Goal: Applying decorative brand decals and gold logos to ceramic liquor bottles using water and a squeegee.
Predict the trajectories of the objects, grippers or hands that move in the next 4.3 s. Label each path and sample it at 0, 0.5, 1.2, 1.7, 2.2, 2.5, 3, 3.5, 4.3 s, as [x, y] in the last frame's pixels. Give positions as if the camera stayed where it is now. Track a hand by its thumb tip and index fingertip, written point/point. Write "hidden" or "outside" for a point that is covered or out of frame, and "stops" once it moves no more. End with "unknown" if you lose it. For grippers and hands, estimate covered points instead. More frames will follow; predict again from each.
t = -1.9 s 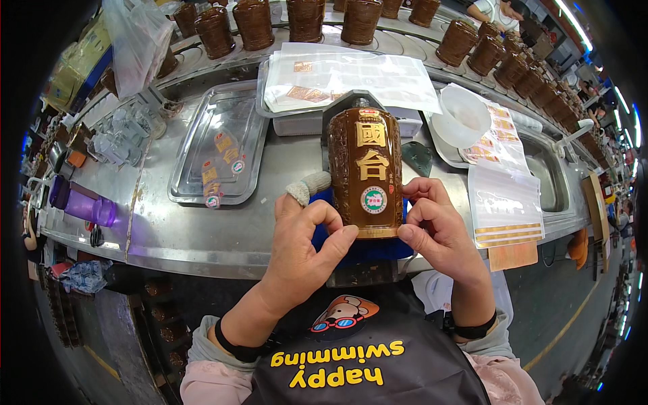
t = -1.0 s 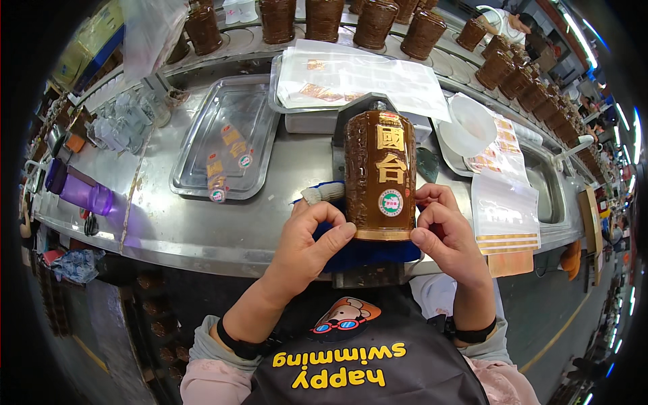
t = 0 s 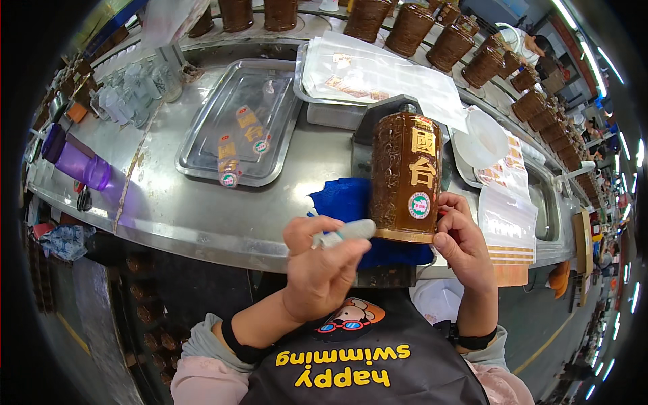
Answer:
left hand: [357, 254]/[361, 239] [371, 242]/[364, 201] [377, 245]/[361, 207] [374, 236]/[360, 235] [367, 234]/[357, 231] [369, 233]/[359, 229] [365, 258]/[385, 240] [363, 258]/[368, 254] [388, 241]/[379, 184]
right hand: [433, 238]/[441, 240] [436, 237]/[442, 240] [438, 233]/[438, 242] [445, 232]/[436, 243] [431, 239]/[433, 242] [431, 240]/[433, 243] [431, 237]/[432, 242] [437, 234]/[432, 242] [435, 232]/[429, 243]

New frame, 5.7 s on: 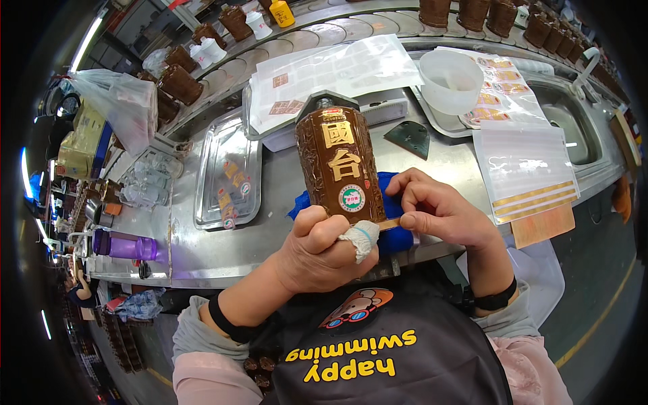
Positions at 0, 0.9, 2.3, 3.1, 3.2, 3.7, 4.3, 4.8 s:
gold decal strip: [386, 225] [380, 223] [372, 225] [373, 228] [378, 227] [374, 223] [373, 223] [368, 224]
left hand: [353, 252]/[364, 255] [347, 252]/[355, 253] [344, 251]/[349, 256] [347, 258]/[352, 260] [349, 255]/[356, 259] [344, 253]/[353, 256] [340, 254]/[348, 258] [339, 255]/[345, 256]
right hand: [402, 224]/[415, 221] [402, 216]/[408, 216] [402, 219]/[410, 219] [399, 224]/[407, 221] [401, 222]/[408, 220] [398, 218]/[405, 217] stops

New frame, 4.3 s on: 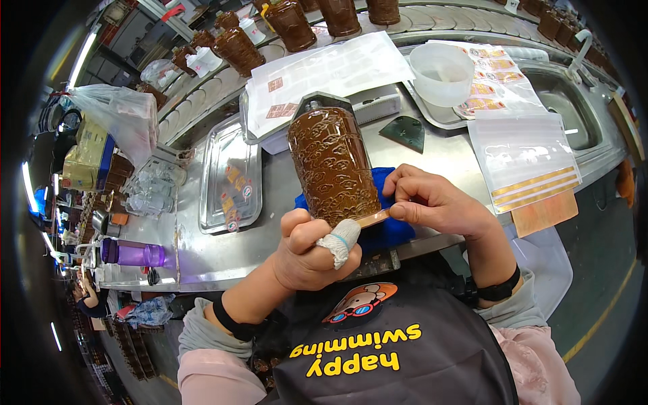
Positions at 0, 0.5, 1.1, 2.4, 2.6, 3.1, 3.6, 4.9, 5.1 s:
left hand: [341, 251]/[348, 254] [339, 252]/[344, 253] [342, 249]/[349, 249] [347, 251]/[358, 251] [348, 250]/[361, 249] [342, 249]/[346, 249] [347, 222]/[342, 215] [350, 258]/[358, 251] [356, 255]/[367, 250]
right hand: [392, 215]/[400, 211] [391, 218]/[398, 214] [389, 220]/[394, 214] [387, 224]/[391, 215] [389, 223]/[392, 216] [380, 230]/[394, 212] [378, 228]/[392, 212] stops

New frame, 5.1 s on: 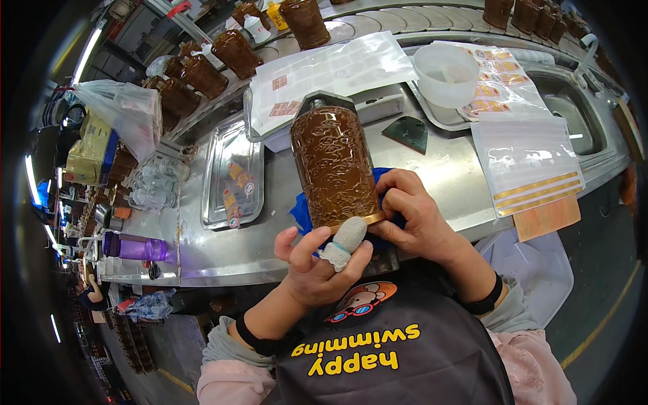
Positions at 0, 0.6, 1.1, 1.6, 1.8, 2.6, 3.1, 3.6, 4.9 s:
gold decal strip: [369, 220] [372, 217] [351, 224] [349, 227] [351, 225] [326, 232] [353, 225] [362, 223] [361, 225]
red squeegee: hidden hidden hidden [408, 180] [431, 186] [363, 211] [371, 195] [413, 186] [401, 200]
left hand: [355, 255]/[366, 250] [359, 240]/[369, 232] [325, 238]/[304, 200] [344, 238]/[310, 199] [356, 238]/[324, 198] [349, 239]/[322, 202] [332, 228]/[324, 201] [358, 237]/[333, 192] [339, 223]/[309, 175]
right hand: [376, 228]/[392, 214] [377, 228]/[392, 215] [372, 230]/[395, 213] [393, 224]/[396, 200] [425, 184]/[424, 150] [344, 209]/[339, 198] [351, 197]/[346, 179] [400, 180]/[398, 165] [389, 192]/[387, 179]

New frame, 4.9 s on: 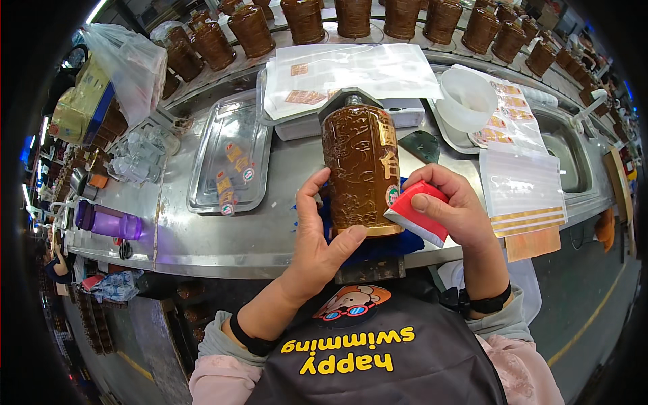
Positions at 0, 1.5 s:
left hand: [362, 226]/[329, 171] [348, 233]/[331, 172]

